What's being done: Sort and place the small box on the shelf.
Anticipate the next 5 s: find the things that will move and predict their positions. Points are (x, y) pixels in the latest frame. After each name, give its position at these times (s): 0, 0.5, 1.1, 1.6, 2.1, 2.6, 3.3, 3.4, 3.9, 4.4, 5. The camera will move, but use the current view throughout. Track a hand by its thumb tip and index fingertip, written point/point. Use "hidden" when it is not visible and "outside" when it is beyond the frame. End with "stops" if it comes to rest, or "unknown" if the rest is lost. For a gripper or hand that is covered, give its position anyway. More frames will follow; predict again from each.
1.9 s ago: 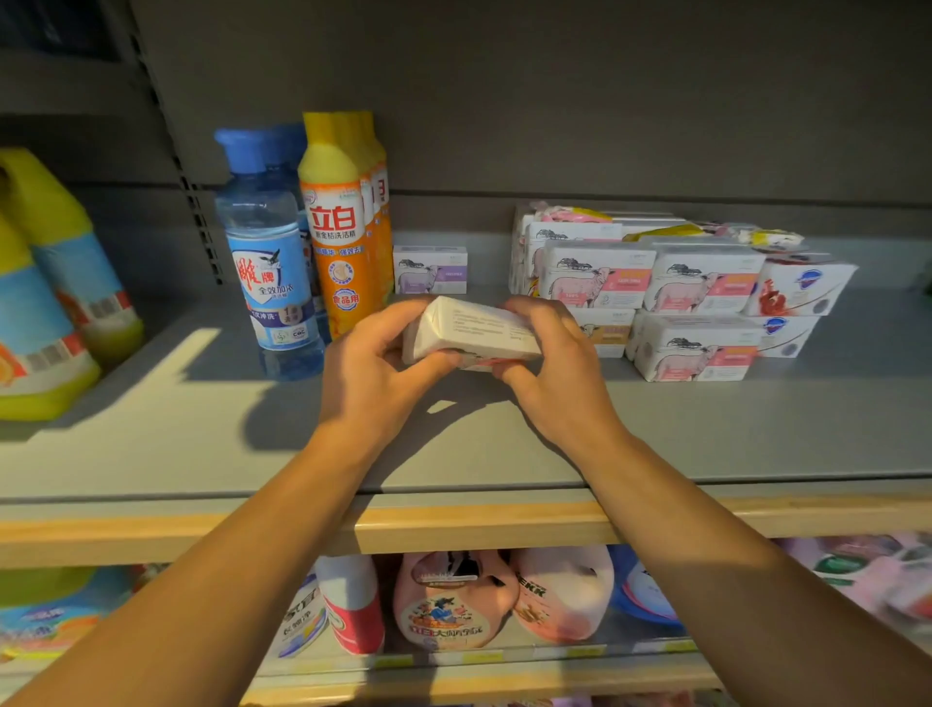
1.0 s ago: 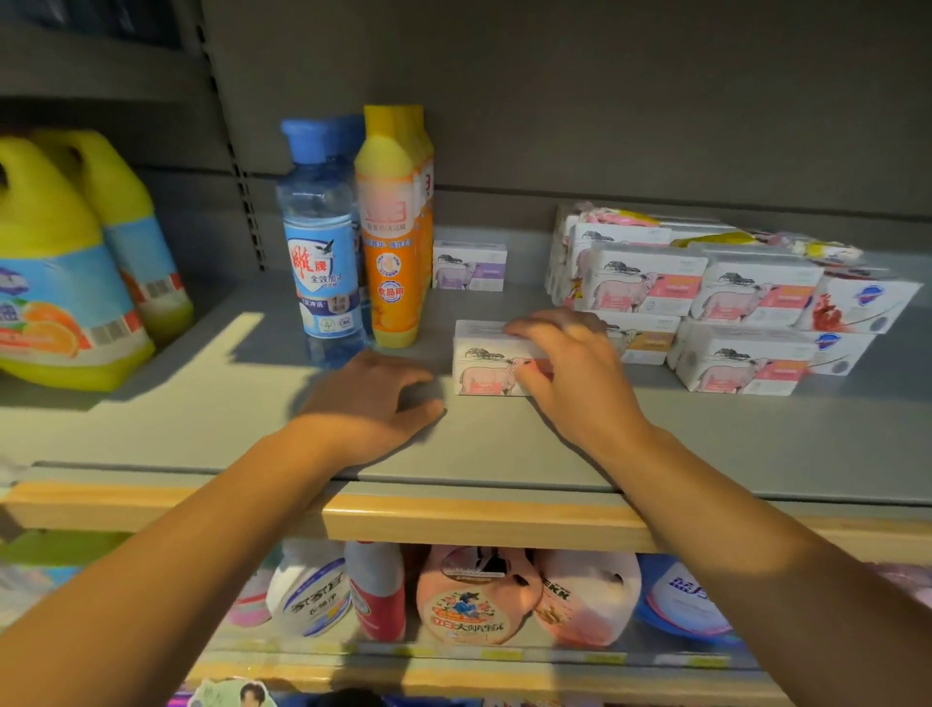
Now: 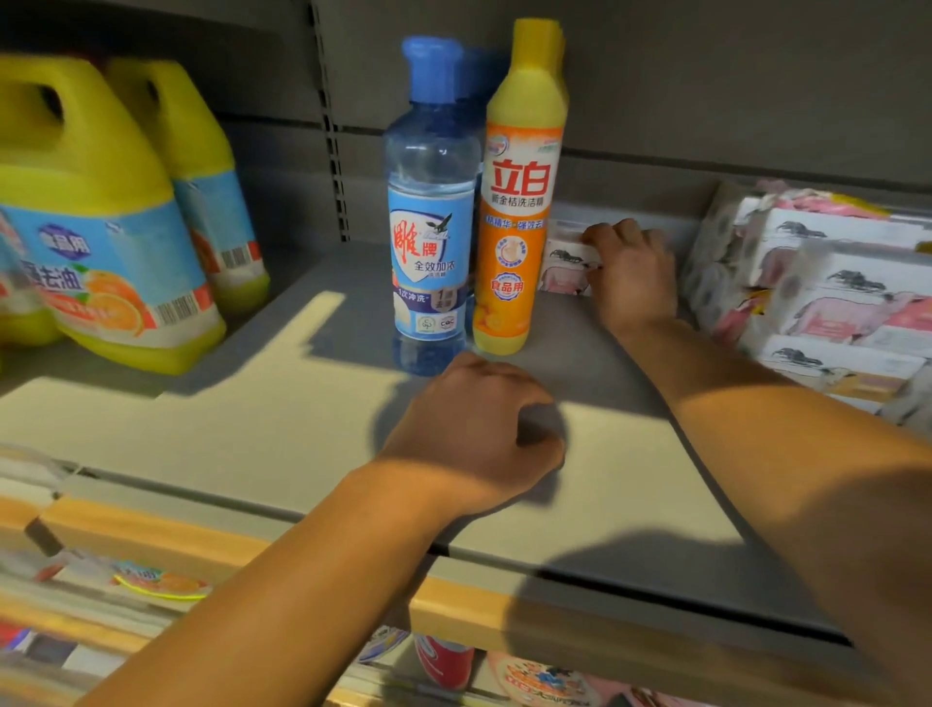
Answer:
white and pink soap box: (580, 265) (580, 264) (610, 262) stops
white and pink soap box: (866, 303) (866, 303) (866, 303) (872, 302) (676, 411) (626, 382) (675, 372) (684, 366) (665, 381) (691, 365) (654, 387)
left hand: (557, 433)/(555, 392) (553, 431)/(555, 390) (584, 409)/(568, 380) (619, 399)/(607, 373) (637, 382)/(634, 338) (566, 331)/(587, 339) (608, 344)/(601, 360) (622, 355)/(618, 353) (611, 374)/(606, 319) (661, 384)/(633, 306) (563, 430)/(546, 389)
right hand: (603, 272)/(596, 236) (596, 273)/(591, 229) (790, 316)/(796, 260) (861, 316)/(893, 240) (674, 420)/(672, 346) (664, 447)/(682, 330) (753, 333)/(677, 393) (749, 341)/(692, 378) (680, 416)/(725, 305) (681, 390)/(714, 316) (670, 396)/(670, 336)

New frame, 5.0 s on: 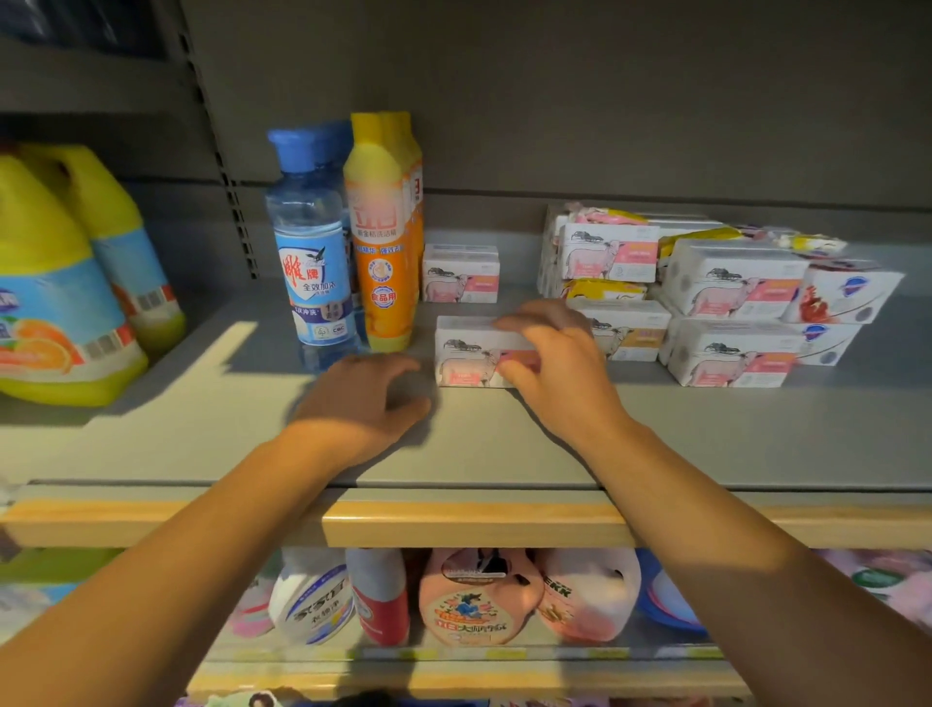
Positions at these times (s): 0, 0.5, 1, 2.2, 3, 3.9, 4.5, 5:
white and pink soap box: (485, 353) (461, 306) (454, 290) (457, 277) stops
white and orange soap box: (623, 331) (623, 331) (623, 331) (603, 339) (487, 372) (490, 355) (478, 346) (488, 336)
left hand: (431, 395)/(421, 370) (429, 401)/(424, 374) (427, 399)/(425, 369) (472, 380)/(465, 362) (452, 347)/(455, 338) (437, 316)/(437, 376) (441, 344)/(450, 331) (462, 356)/(451, 303)
right hand: (506, 361)/(500, 319) (483, 309)/(472, 278) (475, 287)/(461, 260) (611, 355)/(607, 311) (490, 362)/(493, 324) (532, 318)/(507, 358) (504, 384)/(507, 291) (509, 360)/(516, 306)

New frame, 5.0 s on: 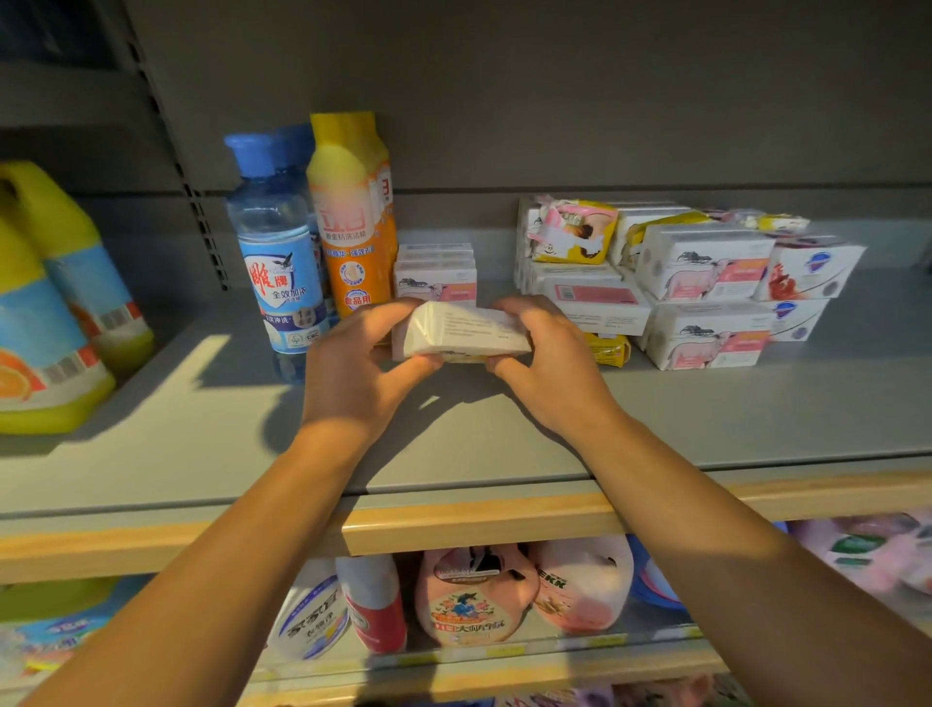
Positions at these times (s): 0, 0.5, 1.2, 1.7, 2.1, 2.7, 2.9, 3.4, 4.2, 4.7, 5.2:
white and orange soap box: (463, 332) (465, 356) (424, 305) (421, 298) (423, 287) stops
white and pink soap box: (597, 305) (597, 305) (597, 305) (597, 305) (597, 305) (569, 287) (505, 319) (409, 362) (443, 363) (418, 340) (435, 362)
left hand: (439, 354)/(424, 302) (407, 381)/(400, 360) (406, 393)/(398, 394) (402, 391)/(399, 387) (407, 390)/(401, 381) (407, 388)/(398, 383) (408, 383)/(401, 347) (392, 358)/(379, 335) (370, 334)/(388, 369) (380, 359)/(379, 319) (393, 377)/(390, 343)
right hand: (487, 356)/(491, 301) (486, 356)/(483, 314) (455, 304)/(444, 276) (449, 299)/(438, 269) (481, 298)/(484, 269) (545, 324)/(546, 264) (473, 317)/(473, 276) (442, 352)/(430, 329) (472, 324)/(454, 349) (464, 340)/(465, 288) (462, 365)/(462, 315)

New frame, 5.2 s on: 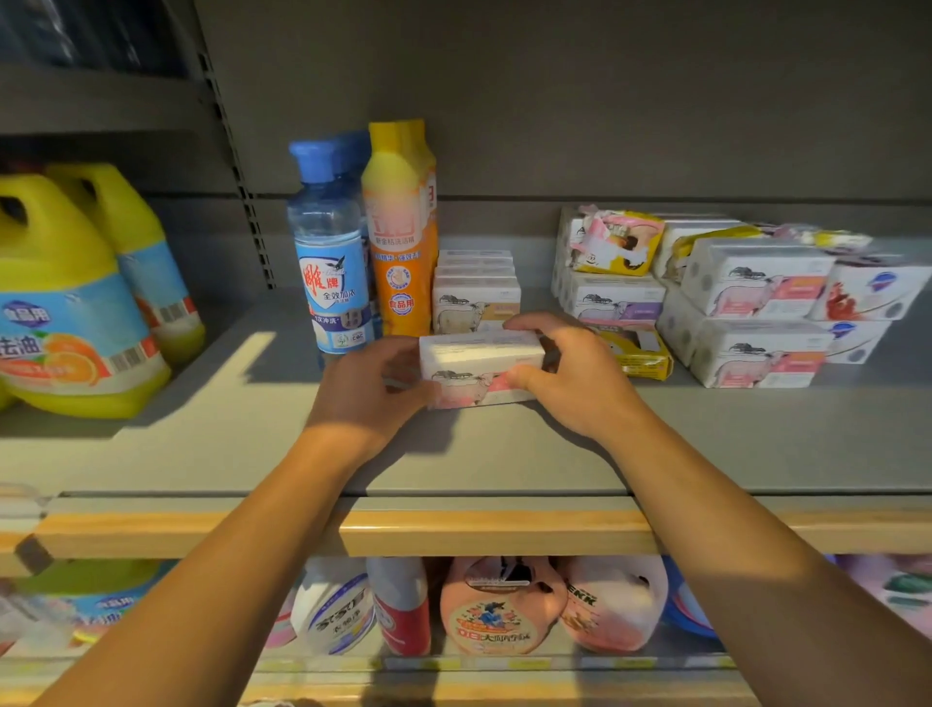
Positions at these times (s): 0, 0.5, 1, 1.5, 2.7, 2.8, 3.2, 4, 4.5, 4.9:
white and pink soap box: (481, 369) (488, 343) (472, 319) stops
yellow soap packet: (635, 351) (635, 351) (635, 351) (635, 351) (529, 370) (501, 377) (476, 369) (562, 360) outside outside
left hand: (435, 381)/(434, 348) (452, 399)/(446, 386) (445, 397)/(444, 394) (443, 399)/(441, 397) (470, 411)/(457, 341) (479, 414)/(467, 350) (437, 354)/(447, 361) (532, 370)/(539, 375) (847, 470)/(809, 418) (876, 482)/(808, 440)
right hand: (504, 372)/(506, 323) (509, 346)/(499, 307) (494, 320)/(483, 291) (488, 317)/(476, 284) (538, 351)/(531, 364) (519, 334)/(506, 374) (503, 348)/(490, 366) (596, 370)/(596, 346) outside outside

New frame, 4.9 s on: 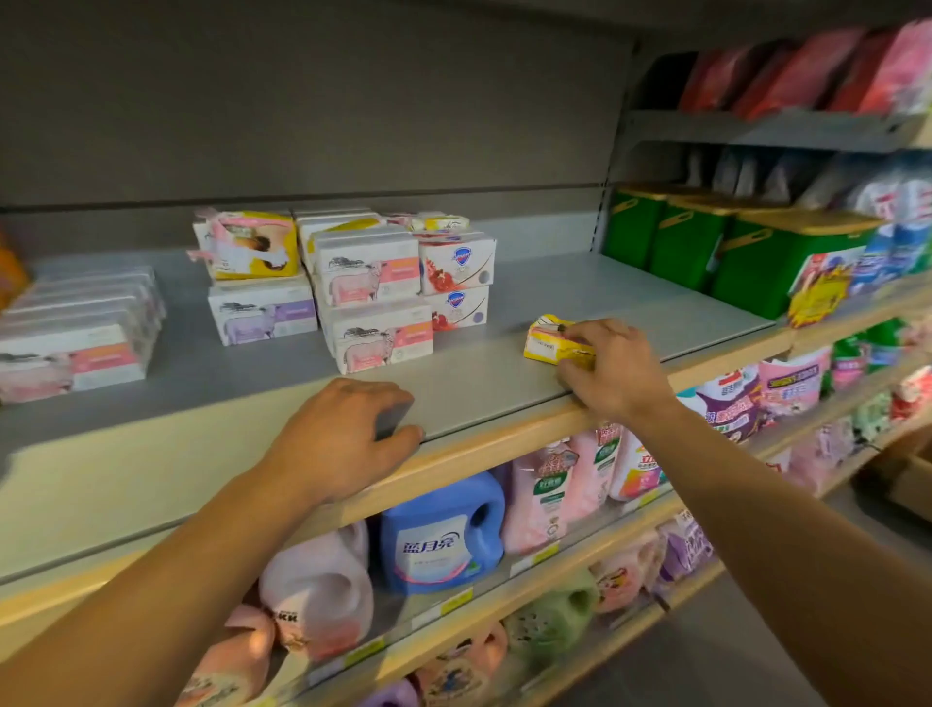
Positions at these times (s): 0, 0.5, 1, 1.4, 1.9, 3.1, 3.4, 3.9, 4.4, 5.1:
yellow soap packet: (562, 343) (582, 321) (591, 318) stops
white and purple soap box: (264, 312) (264, 312) (264, 312) (264, 312) (261, 299) (77, 399) (45, 385) (60, 384) (56, 379) (75, 389)
left hand: (423, 429)/(410, 402) (423, 427)/(410, 410) (328, 415)/(327, 382) (96, 420)/(96, 411) (67, 430)/(71, 425) (22, 393)/(7, 355) (0, 376)/(20, 379) outside/(36, 401) outside/(24, 364) (36, 413)/(34, 363)
right hand: (565, 359)/(564, 335) (596, 327)/(594, 306) (393, 368)/(397, 334) (169, 363)/(180, 325) (213, 333)/(218, 283) (100, 387)/(88, 353) (62, 415)/(71, 326) (106, 337)/(131, 388) (110, 378)/(123, 322) (135, 399)/(109, 338)

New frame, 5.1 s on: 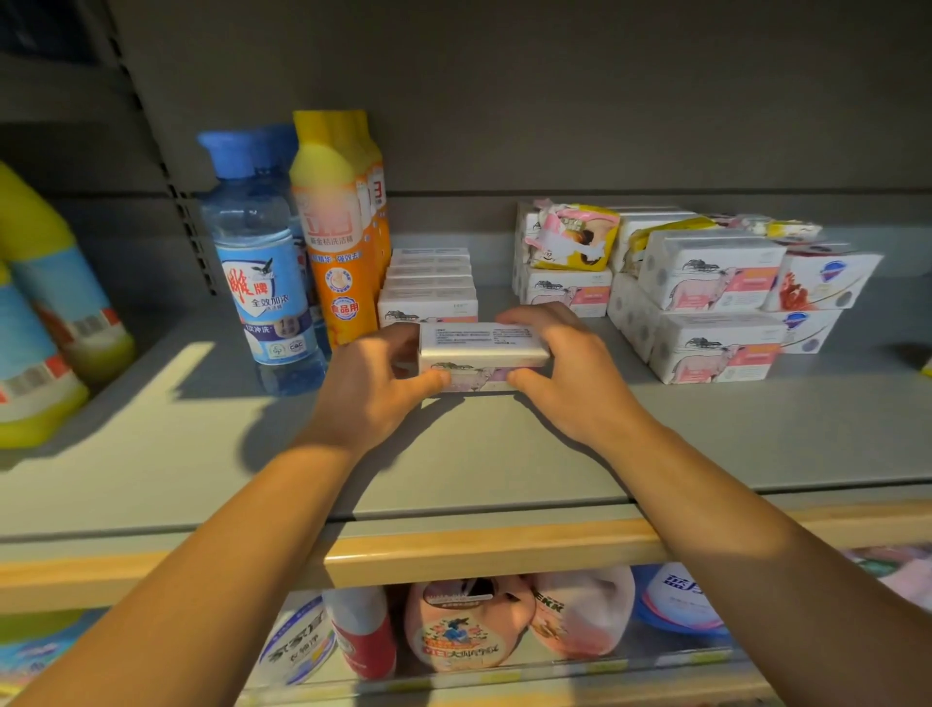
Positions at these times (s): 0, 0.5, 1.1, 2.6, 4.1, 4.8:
white and purple soap box: (482, 357) (468, 364) (403, 339) (405, 310) stops
crumpled yellow and pink soap packet: (572, 238) (572, 238) (572, 238) (542, 250) (457, 352) (465, 353)
left hand: (450, 371)/(446, 328) (420, 418)/(406, 403) (416, 417)/(388, 425) (457, 394)/(445, 389) (450, 369)/(450, 325) (460, 374)/(454, 323)
right hand: (505, 372)/(497, 315) (497, 369)/(495, 326) (446, 339)/(448, 307) (560, 253)/(559, 217) (489, 361)/(492, 325) (478, 387)/(480, 342)

